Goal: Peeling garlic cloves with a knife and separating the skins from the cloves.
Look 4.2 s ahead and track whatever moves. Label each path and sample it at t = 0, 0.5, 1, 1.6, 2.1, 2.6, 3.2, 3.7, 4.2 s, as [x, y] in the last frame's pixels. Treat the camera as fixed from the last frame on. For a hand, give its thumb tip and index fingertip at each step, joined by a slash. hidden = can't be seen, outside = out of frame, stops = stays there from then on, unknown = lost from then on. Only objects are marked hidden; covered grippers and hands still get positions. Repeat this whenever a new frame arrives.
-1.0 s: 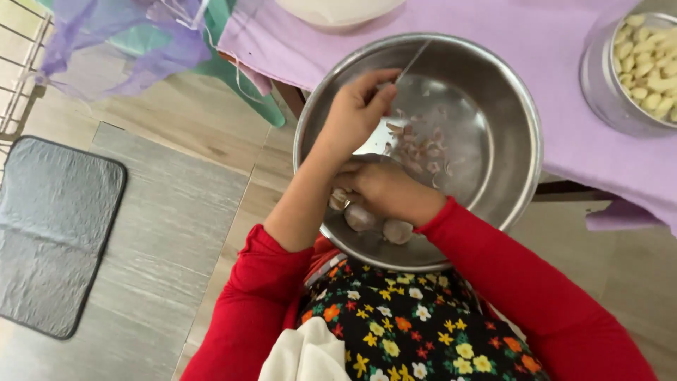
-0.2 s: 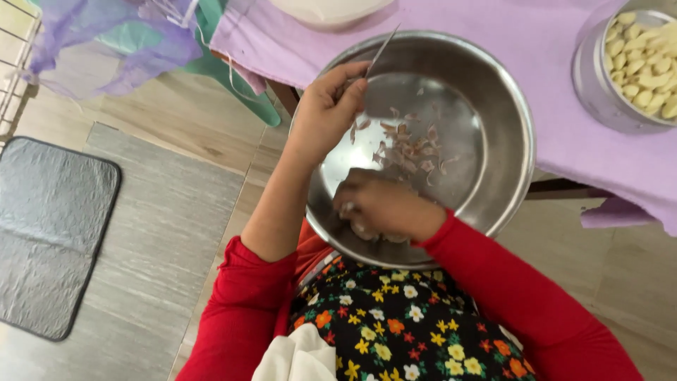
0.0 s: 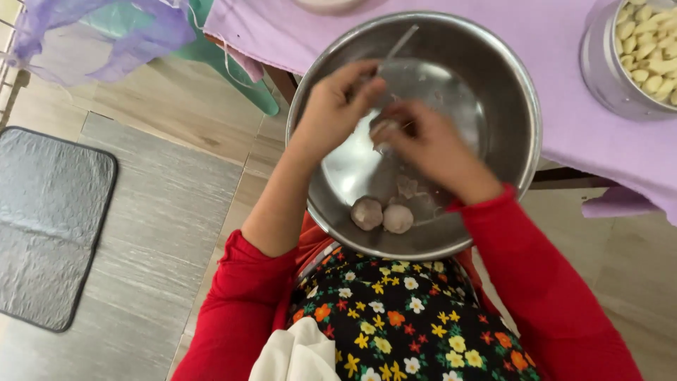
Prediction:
small paring knife: [383, 64] [411, 68] [392, 62] [404, 68] [451, 68] [428, 64] [470, 92] [470, 90] [464, 91]
piece of unpeeled garlic: [384, 131] [420, 97] [412, 99] [448, 89] [449, 88] [455, 88] [463, 95] stops
left hand: [379, 85]/[383, 67] [421, 71]/[417, 84] [398, 69]/[405, 91] [405, 84]/[396, 85] [461, 92]/[449, 76] [429, 81]/[430, 80] [462, 103]/[476, 71] [463, 102]/[478, 72] [456, 105]/[466, 79]
right hand: [380, 130]/[379, 119] [427, 96]/[429, 79] [425, 91]/[422, 81] [463, 83]/[456, 74] [451, 90]/[453, 77] [472, 80]/[471, 67] [476, 80]/[471, 67] [475, 83]/[470, 69] [473, 84]/[467, 70]

